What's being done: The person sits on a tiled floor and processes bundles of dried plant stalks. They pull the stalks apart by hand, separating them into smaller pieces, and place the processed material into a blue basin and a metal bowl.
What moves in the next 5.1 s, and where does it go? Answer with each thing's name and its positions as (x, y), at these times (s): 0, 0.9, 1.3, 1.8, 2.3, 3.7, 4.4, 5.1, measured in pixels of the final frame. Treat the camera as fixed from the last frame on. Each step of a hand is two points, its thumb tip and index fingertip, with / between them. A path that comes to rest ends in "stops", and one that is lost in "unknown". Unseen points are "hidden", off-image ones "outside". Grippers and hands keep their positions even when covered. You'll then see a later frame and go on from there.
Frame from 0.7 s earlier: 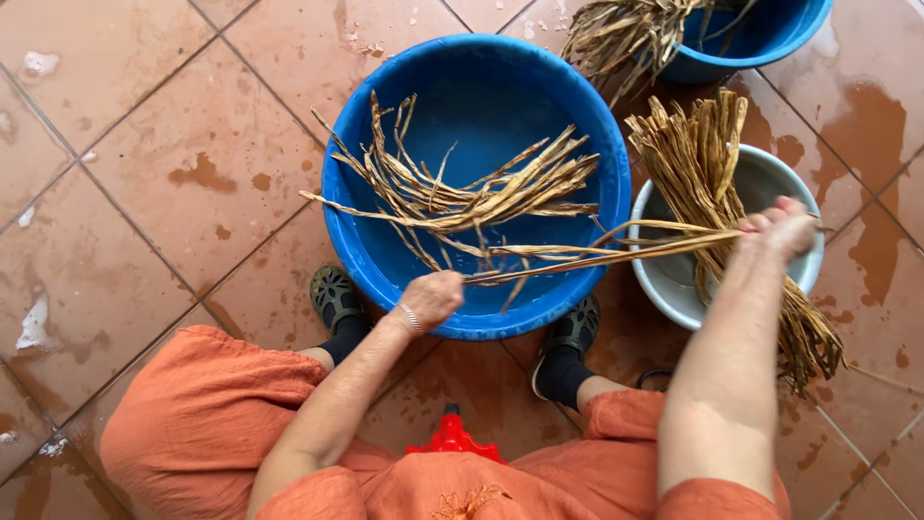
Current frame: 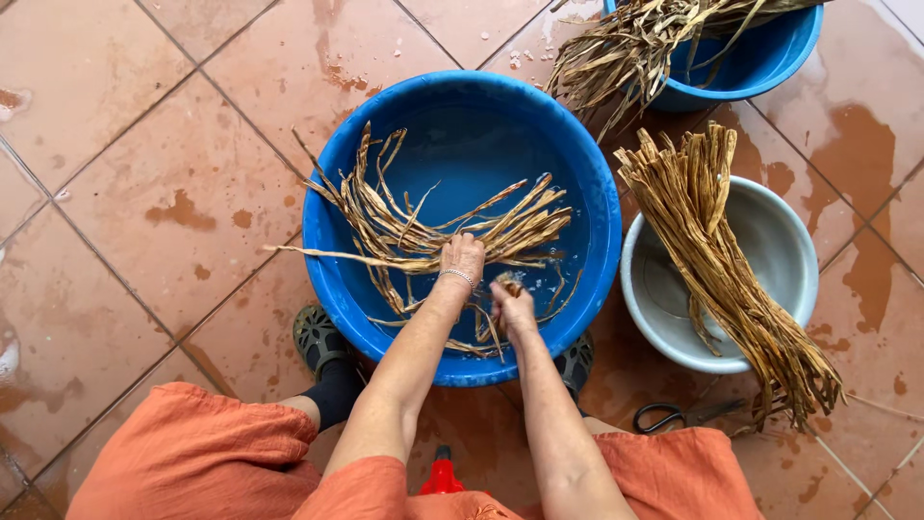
small bunch of wet plant stalks: (488, 326) (503, 318) (481, 299) (581, 280) (648, 263) (513, 295) (491, 309) (567, 268)
left hand: (477, 252)/(478, 249) (520, 262)/(521, 263) (546, 273)/(538, 278) (509, 329)/(504, 337) (439, 326)/(438, 322) (483, 289)/(483, 288) (524, 273)/(516, 277) (498, 330)/(494, 332)
right hand: (496, 281)/(497, 283) (534, 250)/(533, 246) (571, 234)/(558, 238) (727, 211)/(723, 208) (821, 185)/(801, 187) (557, 244)/(546, 243) (536, 246)/(523, 252) (690, 192)/(686, 197)

